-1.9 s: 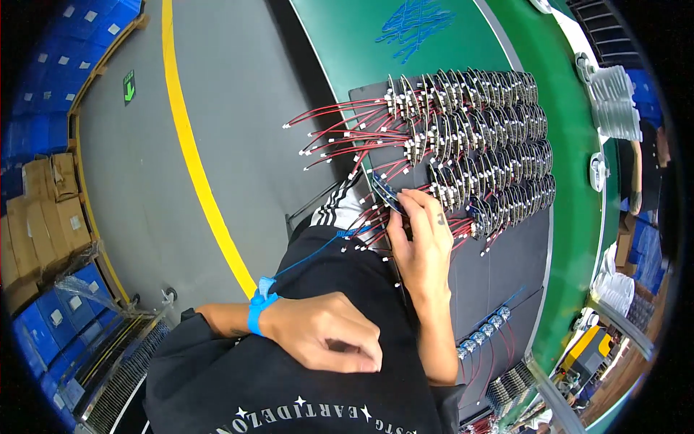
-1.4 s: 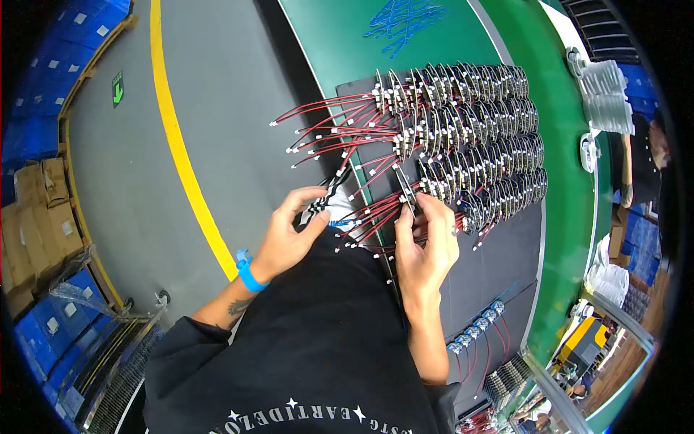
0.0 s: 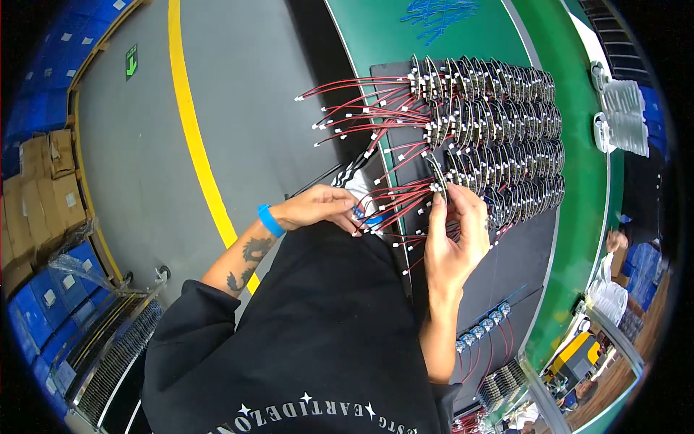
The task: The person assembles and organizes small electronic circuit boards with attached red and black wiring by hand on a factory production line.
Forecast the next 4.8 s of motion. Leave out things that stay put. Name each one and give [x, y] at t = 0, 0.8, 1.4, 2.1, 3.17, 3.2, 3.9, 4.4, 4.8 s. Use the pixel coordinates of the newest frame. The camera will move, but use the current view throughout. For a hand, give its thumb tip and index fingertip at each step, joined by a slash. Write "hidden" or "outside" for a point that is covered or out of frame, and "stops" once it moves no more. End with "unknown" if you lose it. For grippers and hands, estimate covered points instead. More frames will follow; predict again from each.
pair of blue circuit boards with red and black wires: [437, 177] [440, 173] [447, 175] [478, 190] [484, 195] [484, 195] [464, 191] [465, 173] [449, 172]
left hand: [353, 202]/[363, 212] [351, 201]/[362, 207] [348, 228]/[351, 225] [331, 237]/[352, 232] [333, 236]/[355, 226] [333, 235]/[355, 224] [320, 226]/[339, 221] [334, 227]/[323, 185] [332, 252]/[331, 249]
right hand: [441, 198]/[453, 185] [448, 197]/[456, 183] [457, 197]/[461, 185] [483, 212]/[491, 198] [486, 216]/[495, 203] [485, 216]/[495, 203] [472, 214]/[482, 200] [467, 200]/[472, 191] [445, 196]/[457, 185]

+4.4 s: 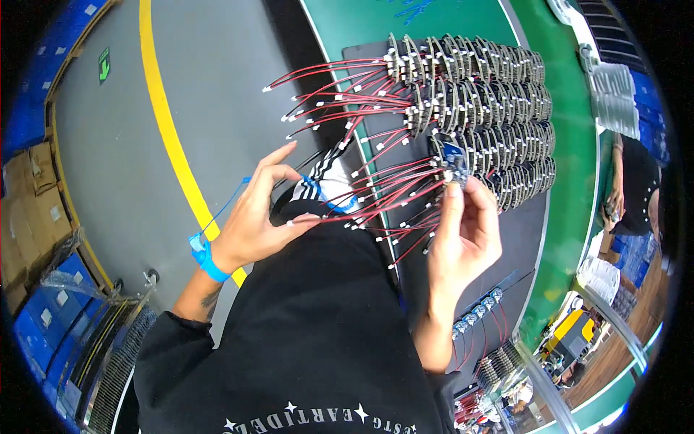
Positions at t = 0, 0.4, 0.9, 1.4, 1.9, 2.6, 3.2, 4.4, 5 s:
pair of blue circuit boards with red and black wires: [451, 159] [433, 159] [426, 157] [434, 171] hidden hidden hidden hidden hidden
left hand: [312, 223]/[298, 180] [312, 250]/[310, 249] [340, 310]/[346, 302] [354, 295]/[349, 290] [421, 404]/[398, 397] [453, 326]/[465, 304] [462, 308]/[464, 306] [473, 290]/[463, 299] [465, 290]/[456, 303]
right hand: [454, 188]/[459, 178] [430, 184]/[443, 173] [425, 180]/[438, 166] [443, 207]/[467, 192] [426, 341]/[424, 338] [443, 342]/[446, 336] [427, 347]/[424, 341] [420, 336]/[418, 339] [434, 334]/[432, 335]

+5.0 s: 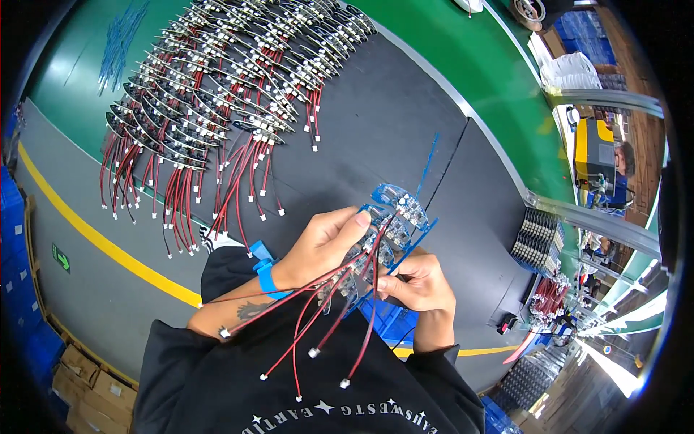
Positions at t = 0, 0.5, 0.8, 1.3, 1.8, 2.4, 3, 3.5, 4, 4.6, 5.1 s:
set of six blue circuit boards with red and black wires: [375, 244] [372, 246] [369, 257] [375, 265] [368, 279] [365, 274] [376, 254] [375, 258] [377, 253] [376, 244] [307, 327]
thin blue board edge strip: [401, 259] [404, 265] [402, 270] [414, 269] [426, 257] [438, 228] stops
left hand: [364, 216]/[376, 235] [365, 217]/[378, 235] [376, 231]/[384, 240] [375, 238]/[364, 259] [381, 252]/[366, 276] [375, 248]/[370, 266] [376, 235]/[378, 246] [378, 235]/[375, 242] [376, 224]/[382, 229] [365, 226]/[370, 242] [322, 293]/[328, 314]
right hand: [373, 286]/[376, 287] [388, 282]/[387, 284] [384, 293]/[386, 291] [399, 294]/[403, 293] [435, 262]/[425, 271] [434, 225]/[428, 206] [430, 231]/[428, 221] [425, 241]/[428, 217] [398, 256]/[404, 235] [414, 242]/[420, 220] [415, 193]/[420, 182]

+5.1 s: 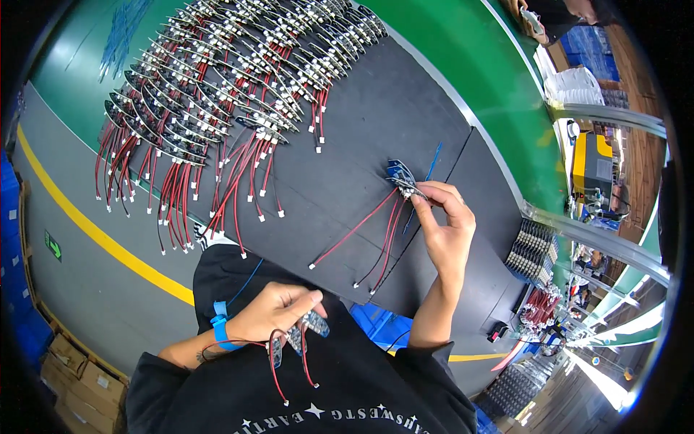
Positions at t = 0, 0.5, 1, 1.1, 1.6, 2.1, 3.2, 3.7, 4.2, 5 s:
set of six blue circuit boards with red and black wires: [301, 331] [306, 346] [344, 279] [349, 273] [338, 274] [336, 269] [386, 196] [383, 198] [382, 198] [379, 203]
left hand: [318, 297]/[323, 317] [332, 313]/[337, 330] [353, 237]/[357, 238] [349, 234]/[354, 235] [296, 192]/[346, 232] [309, 215]/[348, 239] [370, 228]/[376, 224] [357, 236]/[355, 224] [357, 228]/[354, 221] [348, 240]/[341, 221]
right hand: [416, 200]/[422, 189] [403, 202]/[411, 196] [365, 275]/[370, 258] [376, 275]/[383, 260] [362, 281]/[367, 270] [350, 286]/[359, 275] [365, 274]/[374, 267] [395, 224]/[407, 215] [405, 213]/[411, 203] [369, 304]/[381, 261]

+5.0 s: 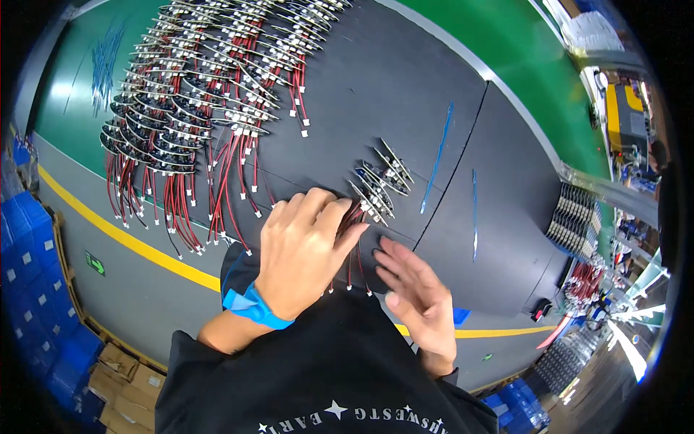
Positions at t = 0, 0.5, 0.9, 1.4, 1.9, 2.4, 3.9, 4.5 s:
set of six blue circuit boards with red and black wires: [381, 182] [389, 198] [351, 215] [338, 223] [338, 225] [337, 222] [346, 227] [347, 231]
left hand: [357, 225]/[346, 207] [350, 229]/[340, 223] [315, 243]/[309, 238] [311, 257]/[306, 249] [308, 258]/[306, 246] [308, 254]/[303, 246] [316, 254]/[314, 242] [316, 259]/[316, 249]
right hand: [386, 295]/[398, 245] [338, 296]/[335, 236] [340, 295]/[340, 260] [351, 249]/[354, 245] [349, 249]/[355, 246] [349, 250]/[357, 246] [383, 228]/[388, 214] [382, 232]/[384, 216]

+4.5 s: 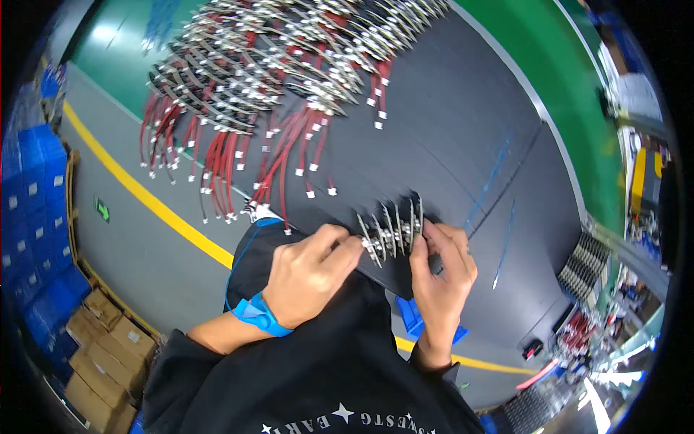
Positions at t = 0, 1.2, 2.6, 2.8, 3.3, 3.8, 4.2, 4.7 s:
set of six blue circuit boards with red and black wires: [390, 231] [295, 137] stops
thin blue board edge strip: [506, 244] [506, 244] [514, 217] [513, 206] [519, 172] [506, 175] [503, 179] [493, 186]
left hand: [353, 253]/[357, 242] [284, 177]/[275, 168] [120, 220]/[130, 218] [135, 207]/[143, 204] [145, 10]/[119, 19] outside/[160, 6] outside [168, 13]/[160, 9]
right hand: [422, 239]/[429, 224] [339, 125]/[333, 108] [511, 219]/[521, 216] [515, 213]/[516, 216] [500, 165]/[513, 177] [491, 169]/[506, 174] [493, 167]/[515, 173] [496, 188]/[499, 184]

